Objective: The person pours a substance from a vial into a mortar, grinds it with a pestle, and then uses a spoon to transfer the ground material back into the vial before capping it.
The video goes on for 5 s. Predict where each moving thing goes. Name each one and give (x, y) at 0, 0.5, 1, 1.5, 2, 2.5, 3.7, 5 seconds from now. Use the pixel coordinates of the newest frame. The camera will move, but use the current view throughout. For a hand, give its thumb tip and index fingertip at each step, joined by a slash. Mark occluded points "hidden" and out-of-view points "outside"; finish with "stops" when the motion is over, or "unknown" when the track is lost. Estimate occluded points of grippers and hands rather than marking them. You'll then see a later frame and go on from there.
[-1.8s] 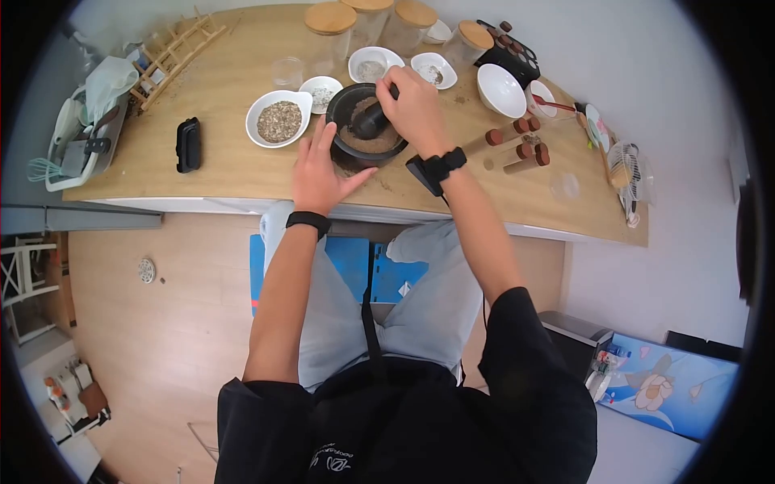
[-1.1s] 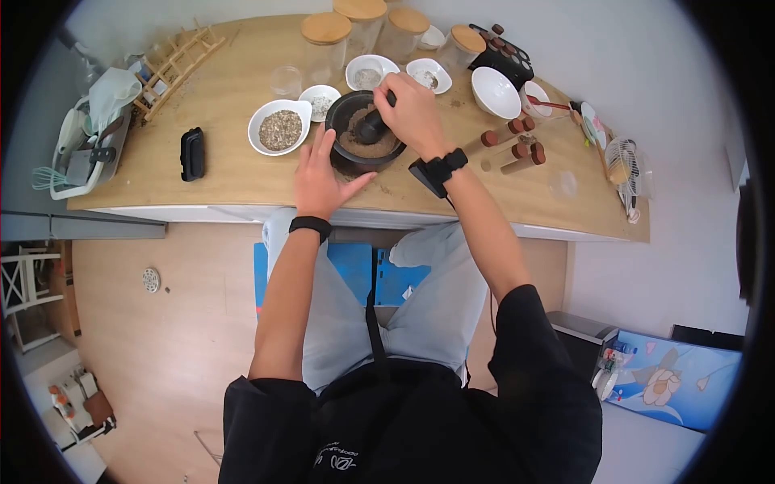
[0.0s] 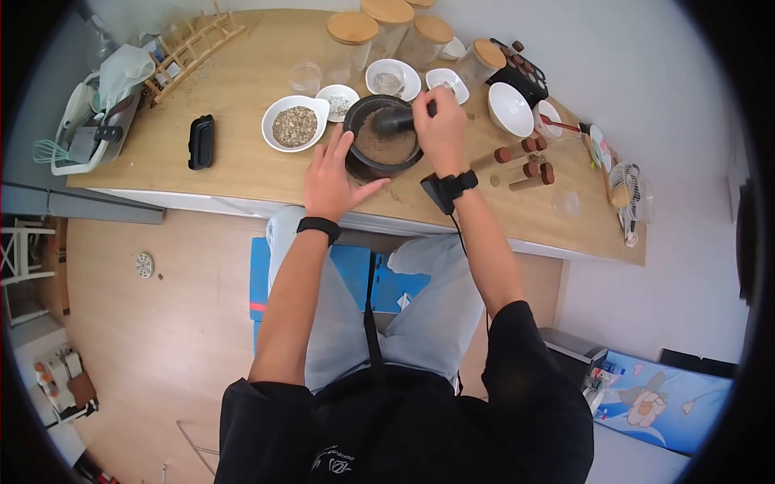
right hand: (419, 93)/(426, 99) (400, 101)/(410, 105) (400, 97)/(408, 100) (409, 89)/(415, 92) (410, 88)/(416, 93) (404, 90)/(409, 94) (403, 89)/(409, 91) (396, 99)/(408, 90)

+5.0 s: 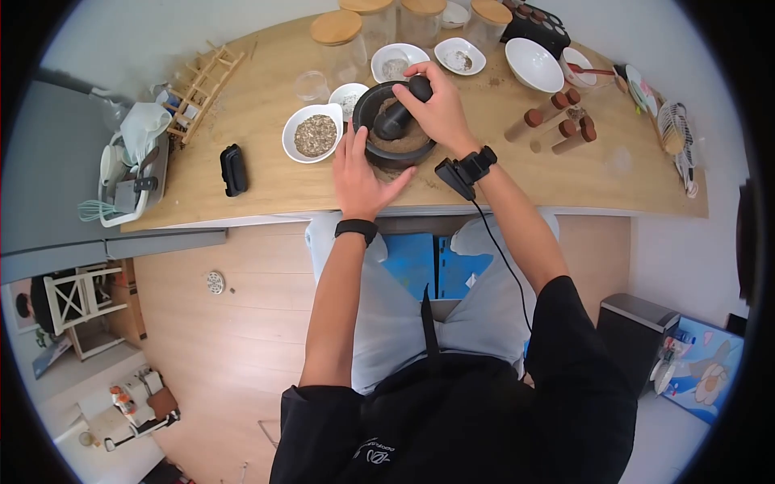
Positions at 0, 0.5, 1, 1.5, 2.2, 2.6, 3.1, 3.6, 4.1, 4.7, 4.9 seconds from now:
right hand: (397, 87)/(408, 74) (399, 105)/(413, 96) (417, 92)/(424, 86) (401, 91)/(408, 87) (407, 93)/(414, 90) (404, 84)/(412, 80) (402, 87)/(409, 84) (411, 81)/(417, 79) (395, 93)/(402, 89) (411, 96)/(418, 95) (405, 96)/(411, 92)

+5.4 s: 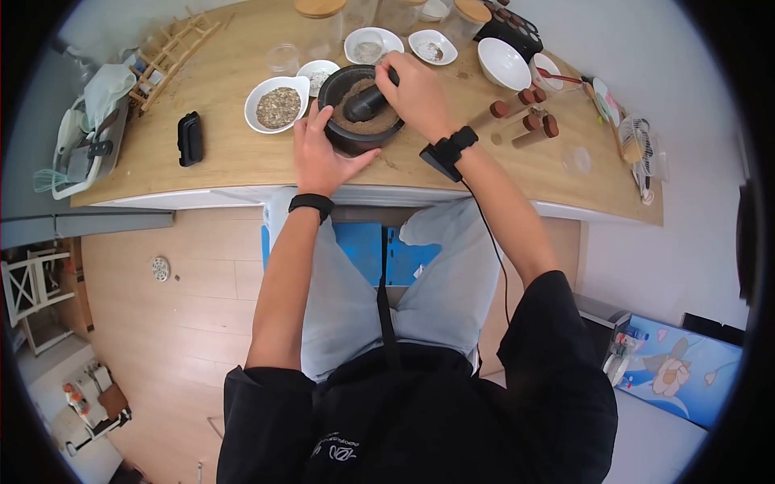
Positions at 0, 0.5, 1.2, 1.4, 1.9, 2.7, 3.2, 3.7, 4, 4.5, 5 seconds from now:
black stone pestle: (369, 99) (369, 100) (363, 98) (364, 96) (369, 94) (369, 96) (385, 98) (373, 100) stops

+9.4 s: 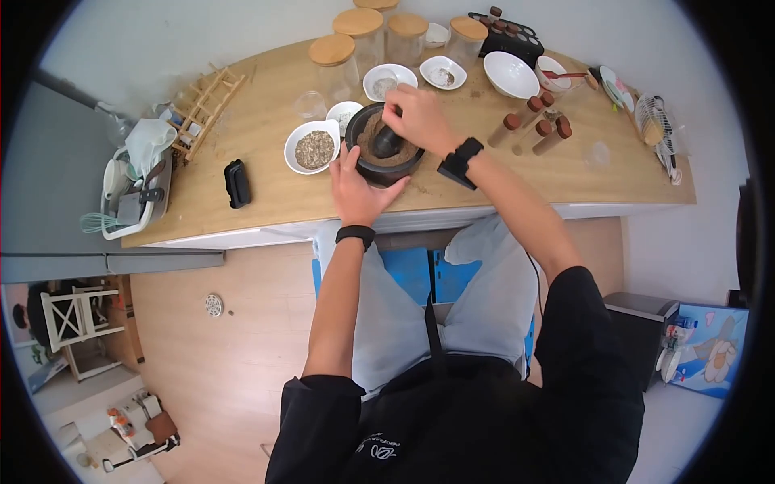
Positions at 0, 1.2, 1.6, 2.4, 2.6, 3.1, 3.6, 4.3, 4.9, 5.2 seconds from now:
right hand: (387, 108)/(393, 109) (393, 95)/(400, 95) (387, 102)/(393, 103) (388, 97)/(395, 98) (389, 97)/(394, 98) (382, 98)/(390, 99) (384, 98)/(391, 99) (391, 93)/(400, 94) (382, 102)/(389, 99) (381, 100)/(388, 97)

